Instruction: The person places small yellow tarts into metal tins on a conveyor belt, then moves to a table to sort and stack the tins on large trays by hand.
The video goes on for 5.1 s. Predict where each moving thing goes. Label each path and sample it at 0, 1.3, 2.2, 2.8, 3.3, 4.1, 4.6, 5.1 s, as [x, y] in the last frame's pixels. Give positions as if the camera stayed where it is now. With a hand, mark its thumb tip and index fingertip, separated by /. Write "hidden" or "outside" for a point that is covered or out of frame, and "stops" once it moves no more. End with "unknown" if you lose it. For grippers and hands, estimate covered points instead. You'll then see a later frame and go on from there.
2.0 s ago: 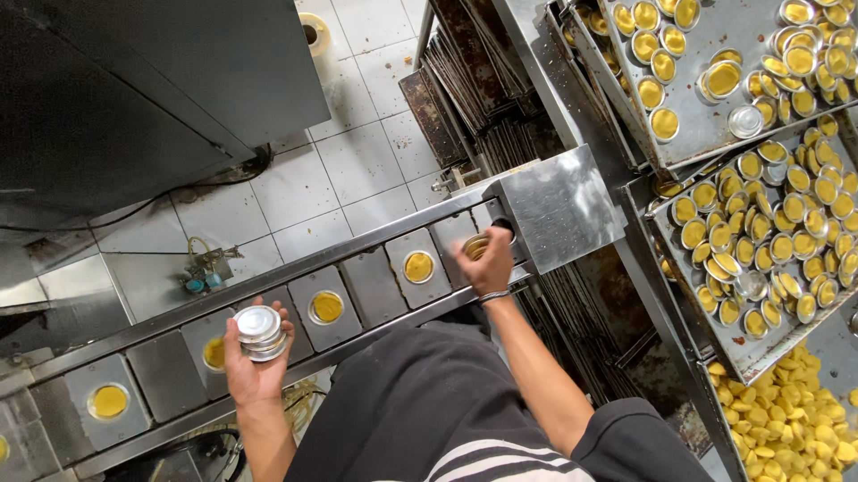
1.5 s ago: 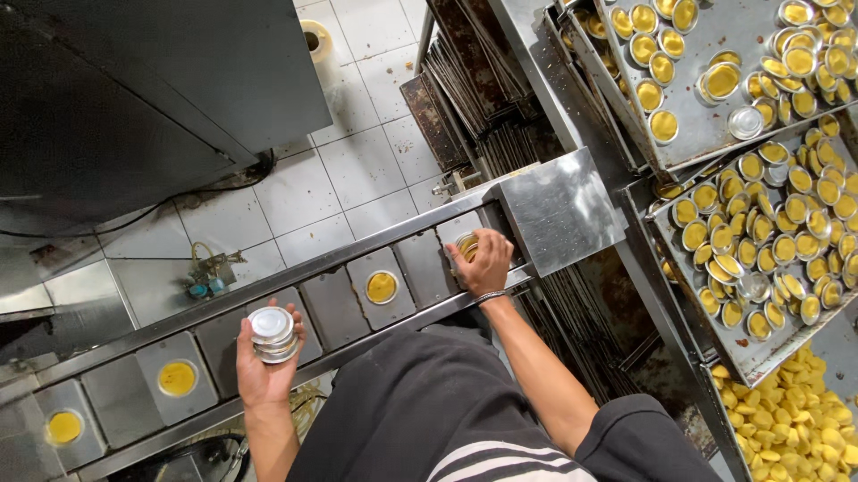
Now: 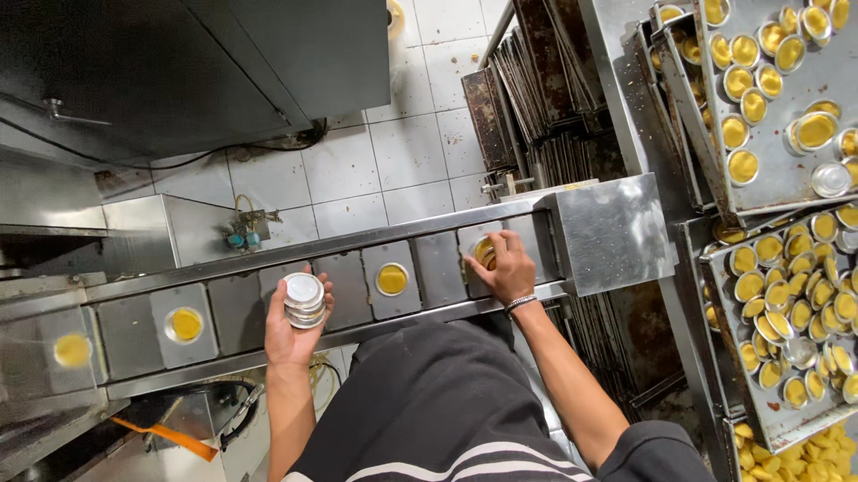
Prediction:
stack of metal tart tins: [304, 300] [304, 297] [304, 297] [293, 293] [294, 296] [477, 263] [498, 259] [457, 266]
stack of metal tart tins: [488, 252] [477, 263] [500, 253] [530, 251] [508, 252] hidden hidden hidden
left hand: [282, 288]/[308, 276] [282, 284]/[309, 272] [280, 284]/[307, 272] [268, 281]/[297, 268] [266, 285]/[301, 272] [489, 296]/[480, 259] [501, 286]/[513, 245] [470, 288]/[455, 252]
right hand: [468, 264]/[488, 239] [464, 276]/[477, 258] [480, 265]/[502, 238] [512, 253]/[525, 235] [491, 265]/[509, 245] [537, 318]/[544, 309] [594, 327]/[599, 318] [676, 270]/[676, 259]

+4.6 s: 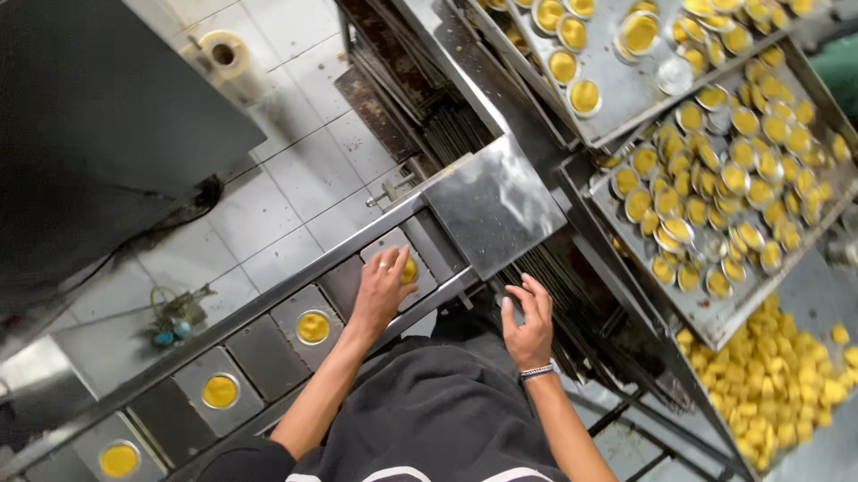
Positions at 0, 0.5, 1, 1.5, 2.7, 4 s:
stack of metal tart tins: [404, 270] [367, 293] [418, 262] [387, 282] hidden hidden
stack of metal tart tins: [638, 32] [638, 32] [638, 32] [638, 32] [621, 51] [660, 69]
left hand: [418, 294]/[410, 254] [389, 308]/[359, 282] [453, 257]/[410, 241] [416, 270]/[380, 275] [480, 207]/[442, 210] [649, 85]/[639, 72]
right hand: [508, 305]/[510, 295] [557, 225]/[553, 215] [584, 202]/[578, 192] [600, 192]/[595, 182] [618, 84]/[614, 57] [653, 86]/[674, 47]

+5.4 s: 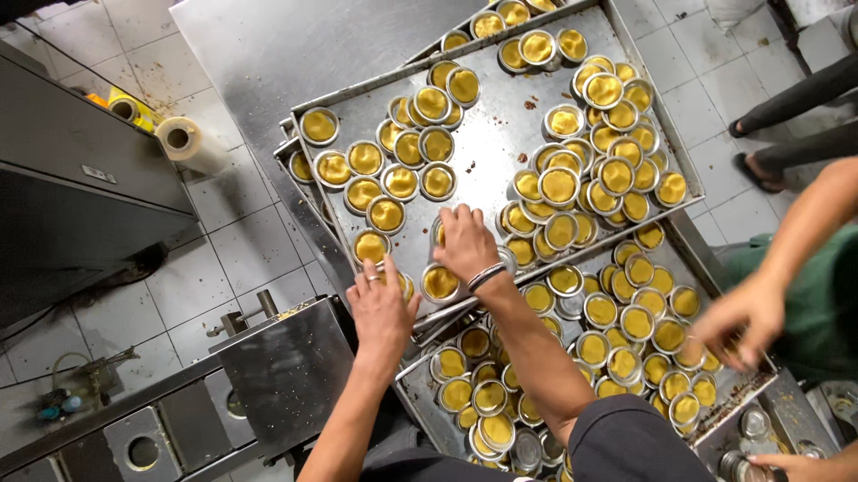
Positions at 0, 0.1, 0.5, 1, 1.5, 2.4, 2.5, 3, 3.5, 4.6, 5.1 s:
stack of metal tart tins: [444, 233] [449, 208] [439, 194] [432, 176] [423, 128] [463, 140] [442, 160] [416, 168] [408, 178] [258, 369] outside
stack of metal tart tins: [394, 287] [385, 283] [380, 261] [377, 266] [388, 205] [371, 230] [371, 225] [396, 205] [386, 217] outside outside
left hand: [420, 308]/[388, 263] [418, 315]/[397, 272] [403, 296]/[393, 255] [403, 308]/[390, 269] [404, 236]/[406, 198] [379, 264]/[384, 214] [373, 248]/[378, 211] [407, 235]/[399, 187] [406, 246]/[389, 199] outside outside
right hand: [441, 255]/[444, 222] [447, 225]/[447, 195] [441, 215]/[444, 181] [423, 205]/[430, 167] [434, 154]/[412, 108] [452, 172]/[453, 133] [444, 190]/[437, 145] [422, 198]/[423, 156] [397, 208]/[420, 168] [251, 358]/[250, 338] outside/[110, 466]

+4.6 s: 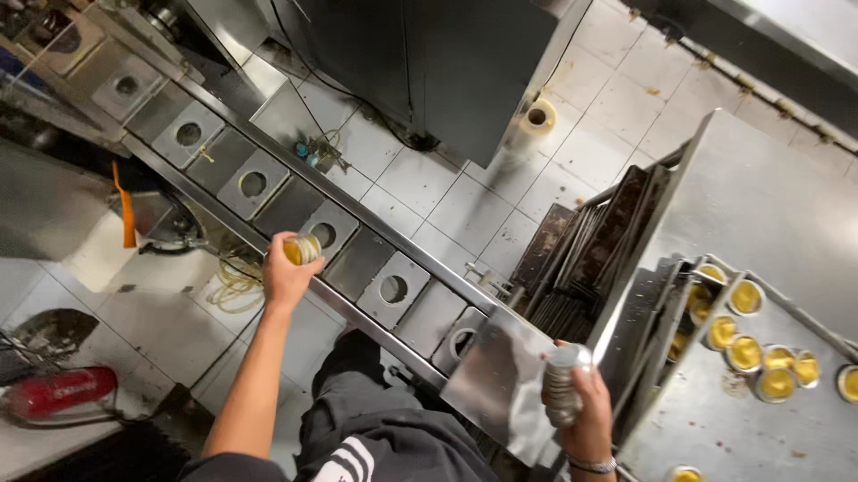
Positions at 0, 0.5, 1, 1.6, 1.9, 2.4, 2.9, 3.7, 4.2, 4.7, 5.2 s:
stack of metal tart tins: [564, 384] [390, 288] [344, 253] [371, 273] [351, 258] [391, 287] [385, 292] [437, 331] [426, 312] [392, 292] [433, 323]
stack of metal tart tins: [300, 249] [293, 224] [267, 201] [289, 225] [287, 213] [288, 225] [288, 230] [293, 230] [289, 225] stops
left hand: [323, 267]/[298, 244] [297, 246]/[300, 214] [259, 219]/[280, 196] [290, 246]/[304, 215] [291, 236]/[304, 204] [292, 247]/[307, 214] [292, 251]/[306, 223] [295, 249]/[310, 221] [294, 247]/[309, 219] [294, 242]/[307, 213] [293, 240]/[306, 211]
right hand: [574, 376]/[562, 350] [364, 291]/[389, 280] [330, 277]/[350, 242] [350, 290]/[381, 269] [334, 279]/[357, 252] [368, 294]/[399, 286] [363, 280]/[392, 284] [419, 309]/[444, 333] [408, 300]/[442, 300] [370, 289]/[393, 280] [412, 306]/[442, 309]

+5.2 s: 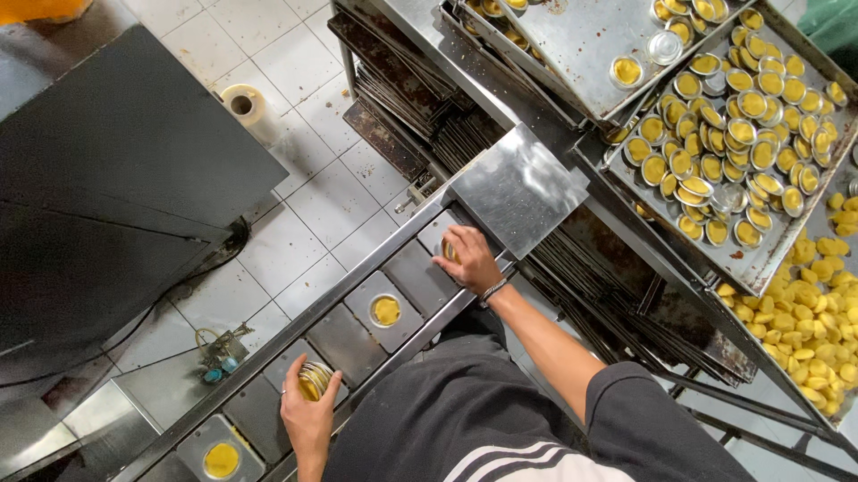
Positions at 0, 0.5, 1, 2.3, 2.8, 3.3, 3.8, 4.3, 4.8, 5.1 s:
stack of metal tart tins: [453, 248] [427, 275] [445, 267] [416, 281] [451, 260] [393, 294] [372, 320] hidden hidden hidden
stack of metal tart tins: [315, 382] [311, 378] [296, 378] hidden [322, 362] [316, 375] [298, 401] [315, 372] [379, 312] [345, 319]
left hand: [337, 379]/[305, 362] [335, 375]/[301, 359] [321, 374]/[284, 360] unknown
right hand: [432, 266]/[442, 236] [407, 299]/[410, 278] [428, 270]/[427, 267] [391, 292]/[403, 278] [439, 267]/[443, 257] [382, 326]/[376, 301] [377, 344]/[366, 313] [401, 291]/[398, 275] [495, 301]/[494, 294] [532, 313]/[532, 307]

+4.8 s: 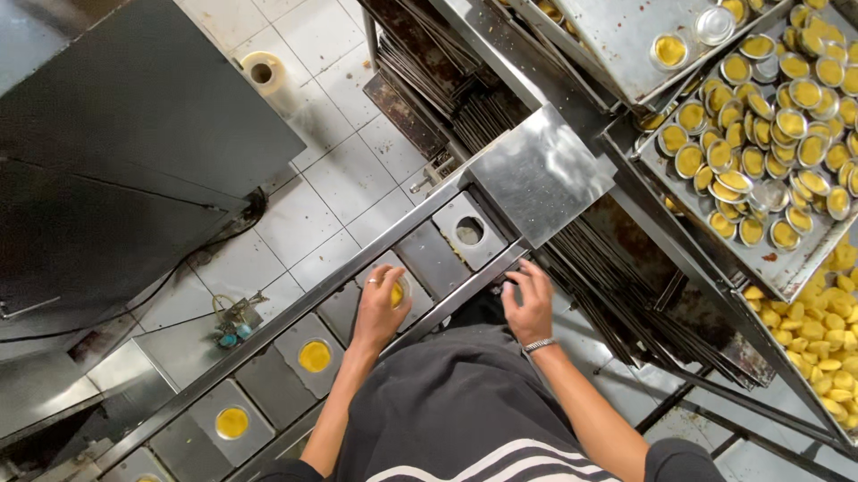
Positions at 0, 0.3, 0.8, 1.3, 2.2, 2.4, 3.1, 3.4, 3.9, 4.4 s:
stack of metal tart tins: [390, 292] [356, 297] [413, 270] [405, 271] [402, 279] [389, 292] [409, 263] [397, 278] [423, 260] [427, 271]
left hand: [410, 308]/[404, 276] [386, 302]/[355, 281] [431, 300]/[421, 257] [433, 295]/[409, 260] [410, 302]/[414, 274] [397, 317]/[396, 280] [424, 300]/[416, 267] [405, 306]/[399, 274] [440, 287]/[432, 251] [438, 288]/[438, 251]
right hand: [509, 289]/[508, 281] [546, 302]/[546, 297] [546, 335]/[554, 335] [540, 322]/[548, 321] [540, 326]/[544, 329] [536, 322]/[540, 324] [533, 349]/[538, 353] [527, 347]/[533, 351] [530, 341]/[536, 344] [539, 364]/[540, 370]

